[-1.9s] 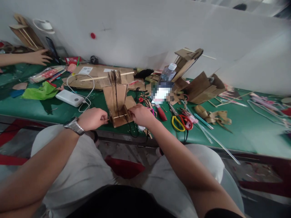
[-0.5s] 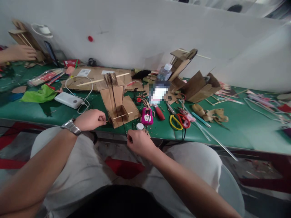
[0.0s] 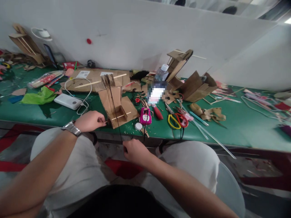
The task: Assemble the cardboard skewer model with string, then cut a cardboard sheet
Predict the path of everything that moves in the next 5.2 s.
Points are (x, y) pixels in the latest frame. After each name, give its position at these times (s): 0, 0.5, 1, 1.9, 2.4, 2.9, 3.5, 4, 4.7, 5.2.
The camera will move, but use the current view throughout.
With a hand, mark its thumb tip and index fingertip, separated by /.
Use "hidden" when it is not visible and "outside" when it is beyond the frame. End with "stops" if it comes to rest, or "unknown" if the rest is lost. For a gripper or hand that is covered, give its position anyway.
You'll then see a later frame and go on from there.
black string: (119, 128) (119, 128) (120, 128) (120, 129) (120, 129) (121, 129) (120, 129) (119, 130) (122, 117) (126, 115)
left hand: (107, 124)/(103, 125) (106, 124)/(103, 126) (107, 123)/(103, 127) (107, 123)/(104, 127) (107, 124)/(103, 125) (107, 124)/(104, 125) (106, 124)/(104, 127) (108, 128)/(103, 129) (120, 128)/(116, 132) (125, 127)/(120, 131)
right hand: (128, 151)/(125, 151) (128, 151)/(126, 150) (129, 151)/(127, 150) (129, 150)/(126, 150) (128, 150)/(126, 150) (128, 150)/(126, 150) (128, 150)/(126, 150) (123, 154)/(120, 152) (132, 128)/(127, 126) (135, 121)/(130, 118)

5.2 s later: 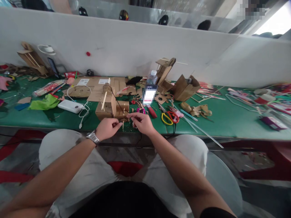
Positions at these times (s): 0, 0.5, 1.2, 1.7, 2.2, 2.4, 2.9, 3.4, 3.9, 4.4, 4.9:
left hand: (123, 124)/(119, 129) (125, 121)/(123, 125) (118, 118)/(118, 122) (117, 121)/(117, 123) (115, 126)/(112, 129) (118, 122)/(116, 125) (117, 127)/(115, 133) (116, 122)/(114, 125) (119, 121)/(120, 121) (120, 122)/(120, 122) (120, 121)/(122, 124)
right hand: (131, 117)/(127, 116) (127, 119)/(125, 117) (126, 121)/(126, 121) (129, 122)/(126, 121) (128, 122)/(124, 116) (128, 122)/(125, 116) (127, 119)/(123, 113) (128, 116)/(125, 115) (130, 120)/(129, 118) (127, 125)/(125, 123) (126, 125)/(124, 124)

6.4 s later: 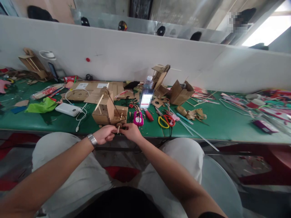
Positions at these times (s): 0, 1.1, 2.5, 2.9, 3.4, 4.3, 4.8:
left hand: (117, 130)/(115, 130) (119, 128)/(118, 128) (119, 125)/(116, 126) (119, 125)/(117, 117) (117, 127)/(115, 122) stops
right hand: (119, 130)/(120, 129) (122, 129)/(122, 131) (127, 127)/(124, 125) (128, 126)/(125, 123) (125, 130)/(126, 130) (125, 130)/(126, 129) (126, 126)/(125, 126)

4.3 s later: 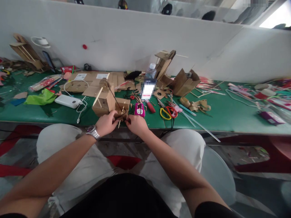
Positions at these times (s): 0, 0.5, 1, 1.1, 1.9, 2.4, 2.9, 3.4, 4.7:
left hand: (118, 120)/(117, 114) (118, 119)/(117, 114) (118, 121)/(117, 121) (119, 121)/(118, 121) (118, 120)/(118, 113) (118, 120)/(123, 110) (116, 118)/(119, 112) stops
right hand: (127, 121)/(128, 121) (127, 118)/(127, 117) (128, 123)/(128, 125) (128, 122)/(128, 123) (131, 124)/(131, 124) (123, 132)/(122, 132) (123, 134)/(124, 134) (115, 139)/(116, 138) (133, 115)/(128, 114)

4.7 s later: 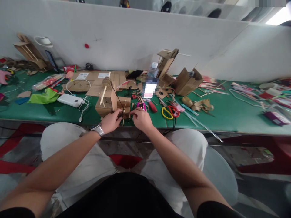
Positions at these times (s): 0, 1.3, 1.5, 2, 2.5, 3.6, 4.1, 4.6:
left hand: (121, 118)/(122, 112) (121, 117)/(121, 113) (121, 117)/(121, 113) (121, 118)/(123, 108) (119, 116)/(121, 116) (118, 119)/(118, 121) (119, 116)/(120, 115) (117, 116)/(118, 116)
right hand: (135, 115)/(130, 113) (125, 117)/(127, 115) (125, 117)/(127, 115) (137, 107)/(133, 107) (137, 109)/(133, 107) (125, 125)/(125, 126) (132, 115)/(132, 116) (124, 129)/(125, 130)

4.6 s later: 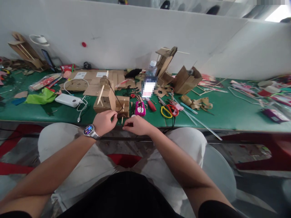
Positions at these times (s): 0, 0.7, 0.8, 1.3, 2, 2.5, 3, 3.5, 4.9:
left hand: (116, 115)/(117, 115) (118, 120)/(118, 118) (119, 120)/(119, 119) (119, 119)/(118, 118) (118, 118)/(118, 116) (116, 116)/(118, 109) (117, 116)/(118, 108) (117, 116)/(118, 109) (121, 113)/(119, 113)
right hand: (123, 128)/(124, 130) (127, 122)/(128, 121) (127, 120)/(129, 119) (129, 118)/(130, 118) (131, 112)/(129, 113) (131, 112)/(128, 113) (131, 110)/(129, 112) (133, 106)/(130, 107) (131, 112)/(129, 111)

